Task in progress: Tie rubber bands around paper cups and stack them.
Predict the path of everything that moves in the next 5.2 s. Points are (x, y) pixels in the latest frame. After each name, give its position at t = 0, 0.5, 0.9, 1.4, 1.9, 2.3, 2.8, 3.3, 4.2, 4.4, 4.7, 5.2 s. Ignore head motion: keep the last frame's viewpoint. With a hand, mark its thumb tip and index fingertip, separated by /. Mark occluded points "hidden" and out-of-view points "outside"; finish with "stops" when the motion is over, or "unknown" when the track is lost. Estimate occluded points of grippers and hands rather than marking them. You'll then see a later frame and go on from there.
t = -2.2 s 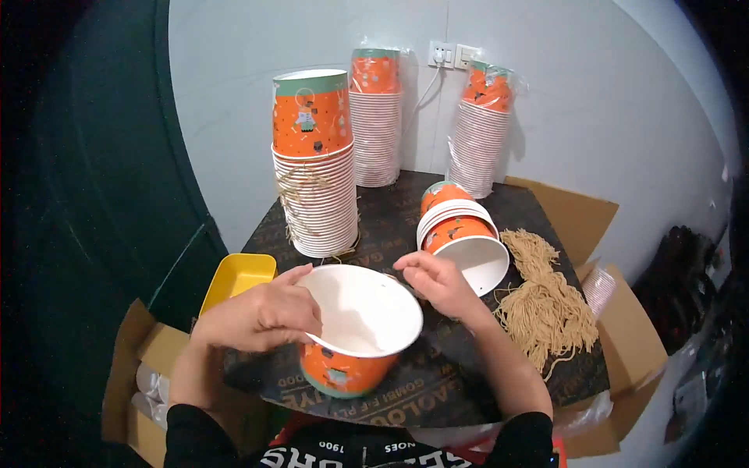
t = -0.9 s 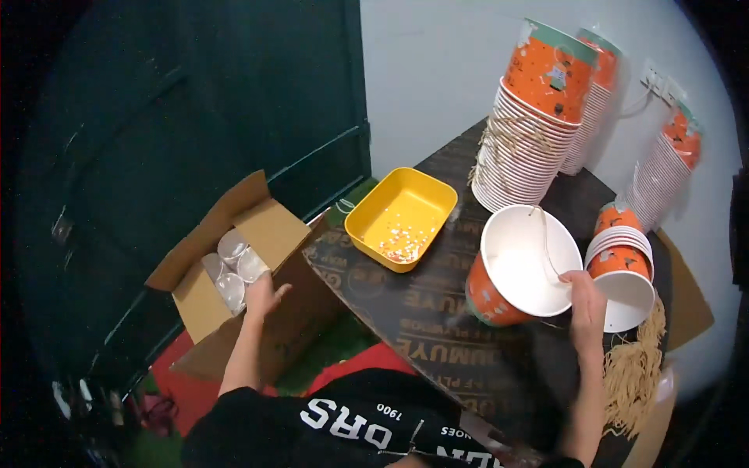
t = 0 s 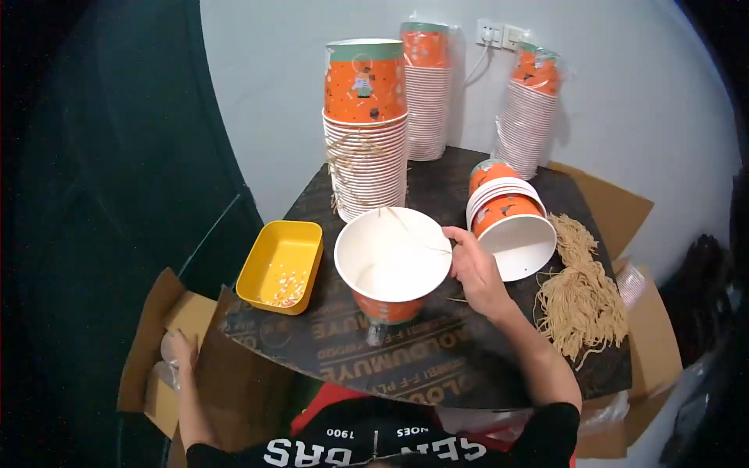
orange paper cup with white interior: (392, 264) (395, 263) (396, 247) (397, 247) (397, 247) (397, 247) (397, 247) (396, 248) (393, 247) (393, 248) (390, 252) (387, 254)
piece of tan twine: (424, 242) (430, 242) (445, 228) (438, 236) (439, 268) (431, 260) (420, 264) (415, 262) (428, 261) (430, 264) (430, 265) (428, 253)
left hand: (187, 335)/(174, 329) (340, 308)/(334, 268) (393, 291)/(398, 268) (456, 322)/(455, 324) (429, 325)/(422, 321) (423, 318)/(414, 315) (391, 271)/(384, 273) (392, 255)/(391, 253) (409, 276)/(419, 276) (412, 279)/(419, 280) (412, 279)/(410, 282) (403, 269)/(402, 271)
right hand: (453, 249)/(443, 234) (474, 250)/(451, 249) (505, 230)/(470, 245) (499, 230)/(461, 242) (462, 290)/(456, 268) (436, 310)/(433, 296) (444, 286)/(446, 282) (433, 287)/(442, 291) (427, 283)/(437, 288) (429, 282)/(437, 287) (426, 286)/(437, 289) (433, 289)/(439, 279)

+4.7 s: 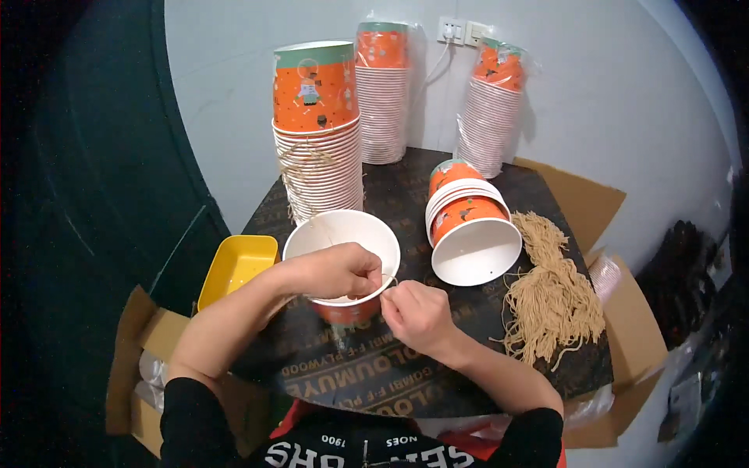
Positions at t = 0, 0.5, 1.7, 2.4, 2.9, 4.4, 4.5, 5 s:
piece of tan twine: (387, 276) (384, 264) (379, 271) (385, 274) (379, 267) (377, 273) (379, 270) (362, 277)
left hand: (370, 291)/(368, 294) (358, 281)/(358, 283) (364, 284)/(370, 267) (375, 333)/(372, 325) (373, 332)/(372, 316) (361, 324)/(360, 319) (348, 314)/(348, 309) (330, 302)/(325, 299)
right hand: (384, 297)/(395, 301) (392, 300)/(396, 291) (400, 307)/(401, 305) (410, 315)/(410, 310) (411, 313)/(413, 309) (427, 292)/(431, 288) (420, 297)/(423, 292) (396, 309)/(399, 307)

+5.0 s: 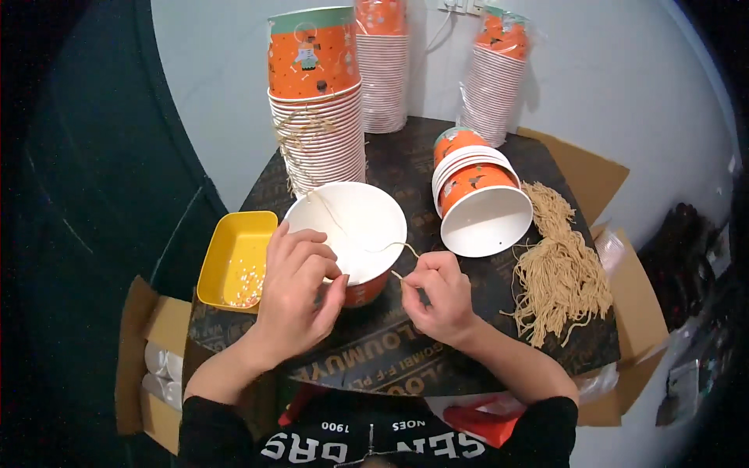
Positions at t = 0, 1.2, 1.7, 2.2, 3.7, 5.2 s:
piece of tan twine: (369, 249) (368, 253) (368, 252) (367, 252) (391, 237) (388, 239)
left hand: (336, 278)/(331, 275) (351, 273)/(343, 271) (353, 273)/(346, 270) (352, 272)/(346, 269) (374, 260)/(365, 266) (395, 258)/(386, 260)
right hand: (405, 283)/(409, 280) (402, 279)/(407, 279) (400, 279)/(407, 279) (398, 278)/(405, 278) (397, 274)/(403, 268) (405, 255)/(406, 251)

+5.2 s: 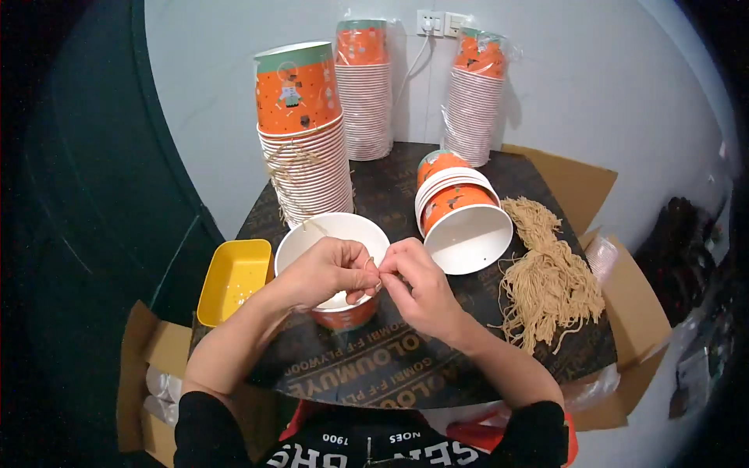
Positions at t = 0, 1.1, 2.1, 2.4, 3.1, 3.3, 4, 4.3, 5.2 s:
piece of tan twine: (371, 261) (374, 276) (363, 277) (360, 279) (376, 282) (376, 287) (360, 268) (366, 273) (349, 256)
left hand: (378, 279)/(370, 281) (371, 283)/(364, 273) (355, 259)/(346, 270) (357, 259)/(349, 271) (371, 282)/(367, 276) (367, 283)/(363, 279) (366, 304)/(369, 297) (370, 302)/(369, 296) (367, 292)/(367, 284)
right hand: (388, 276)/(388, 272) (381, 280)/(379, 272) (396, 301)/(396, 296) (389, 294)/(384, 289) (381, 293)/(385, 287) (384, 292)/(388, 287) (388, 287)/(394, 280) (389, 290)/(390, 285) (387, 296)/(390, 292)

